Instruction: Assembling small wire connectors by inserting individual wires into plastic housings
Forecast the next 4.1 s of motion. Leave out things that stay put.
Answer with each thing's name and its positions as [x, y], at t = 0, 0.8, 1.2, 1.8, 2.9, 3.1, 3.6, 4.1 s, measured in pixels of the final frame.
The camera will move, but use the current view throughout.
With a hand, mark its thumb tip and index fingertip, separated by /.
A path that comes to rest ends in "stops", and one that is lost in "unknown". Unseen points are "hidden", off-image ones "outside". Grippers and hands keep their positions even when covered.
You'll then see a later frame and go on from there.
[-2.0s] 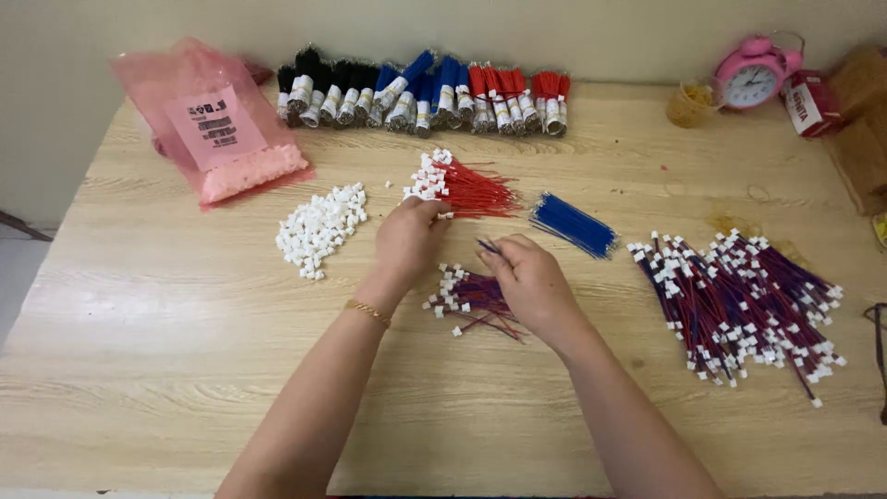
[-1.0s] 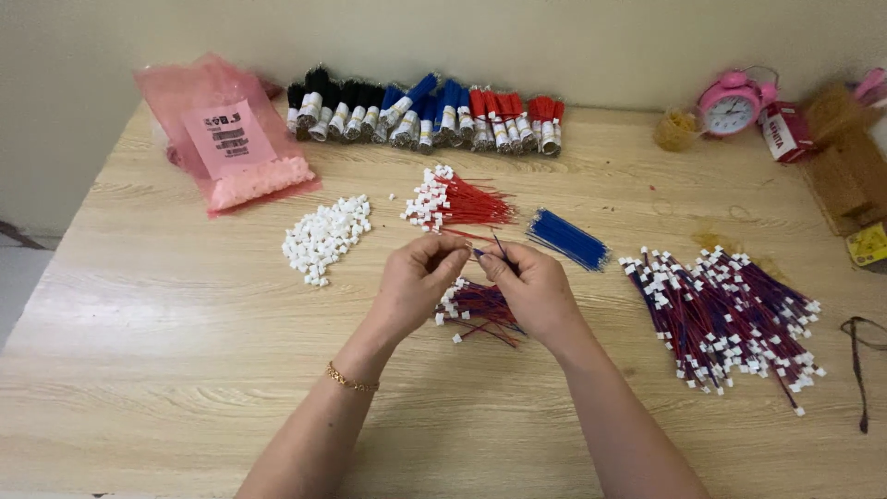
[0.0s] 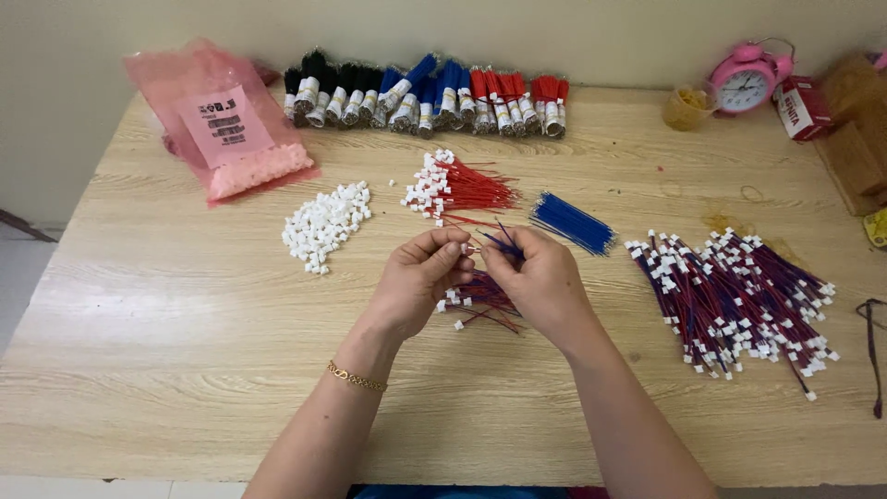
small bunch of blue wires: [507, 248] [499, 250] [500, 252] [497, 251] [493, 236] [494, 237] [492, 249] [508, 252]
red wire with white connector: hidden hidden hidden hidden [455, 224] [453, 238] [467, 250] [466, 255]
left hand: [457, 245]/[468, 237] [454, 245]/[463, 238] [455, 248]/[464, 241] [455, 249]/[462, 242] [446, 228]/[440, 225] [444, 234]/[441, 230] [471, 250]/[468, 238] [462, 253]/[468, 243]
right hand: [482, 253]/[486, 252] [478, 253]/[480, 256] [483, 254]/[484, 260] [477, 254]/[483, 259] [488, 241]/[482, 245] [490, 242]/[489, 234] [486, 251]/[482, 249] [487, 254]/[492, 252]

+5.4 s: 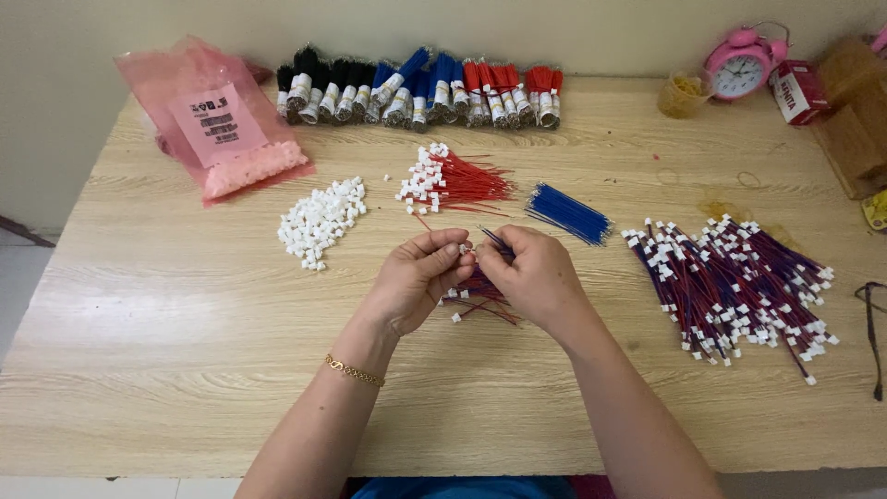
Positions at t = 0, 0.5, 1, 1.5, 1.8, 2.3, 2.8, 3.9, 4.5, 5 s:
red wire with white connector: hidden hidden hidden [428, 210] [437, 220] [469, 246] [470, 253] [471, 250] hidden hidden
left hand: [456, 248]/[463, 237] [456, 249]/[464, 238] [466, 254]/[470, 243] [413, 216]/[417, 211] [407, 224]/[407, 214] [466, 249]/[472, 239] [467, 252]/[474, 247] [463, 250]/[466, 240] [430, 223]/[431, 212] [440, 206]/[440, 201]

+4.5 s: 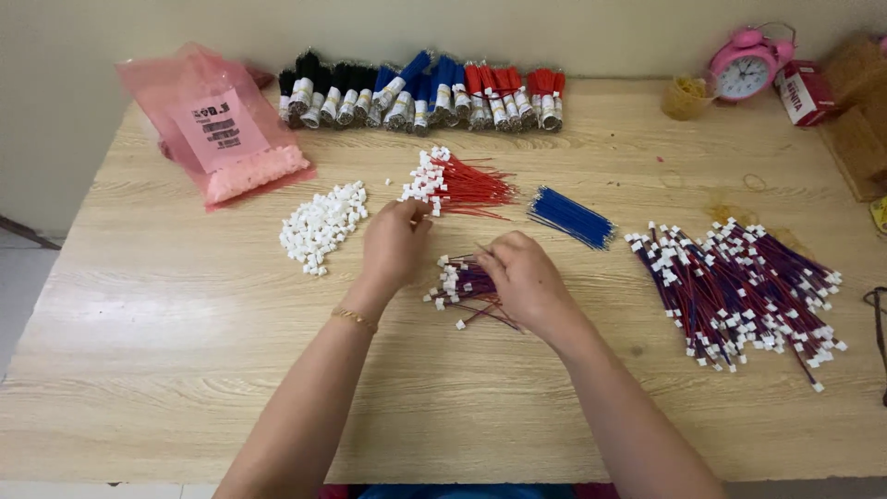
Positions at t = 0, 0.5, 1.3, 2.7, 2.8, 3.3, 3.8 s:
red wire with white connector: hidden [459, 209] [450, 223] [458, 256] [458, 257] [461, 261] [466, 264]
left hand: [431, 226]/[431, 216] [441, 210]/[441, 204] [439, 232]/[442, 215] [462, 261]/[466, 244] [460, 260]/[469, 244] [453, 262]/[464, 247] [461, 264]/[472, 251]
right hand: [479, 260]/[485, 265] [486, 243]/[484, 249] [483, 254]/[483, 255] [480, 265]/[484, 267] [479, 266]/[483, 267] stops

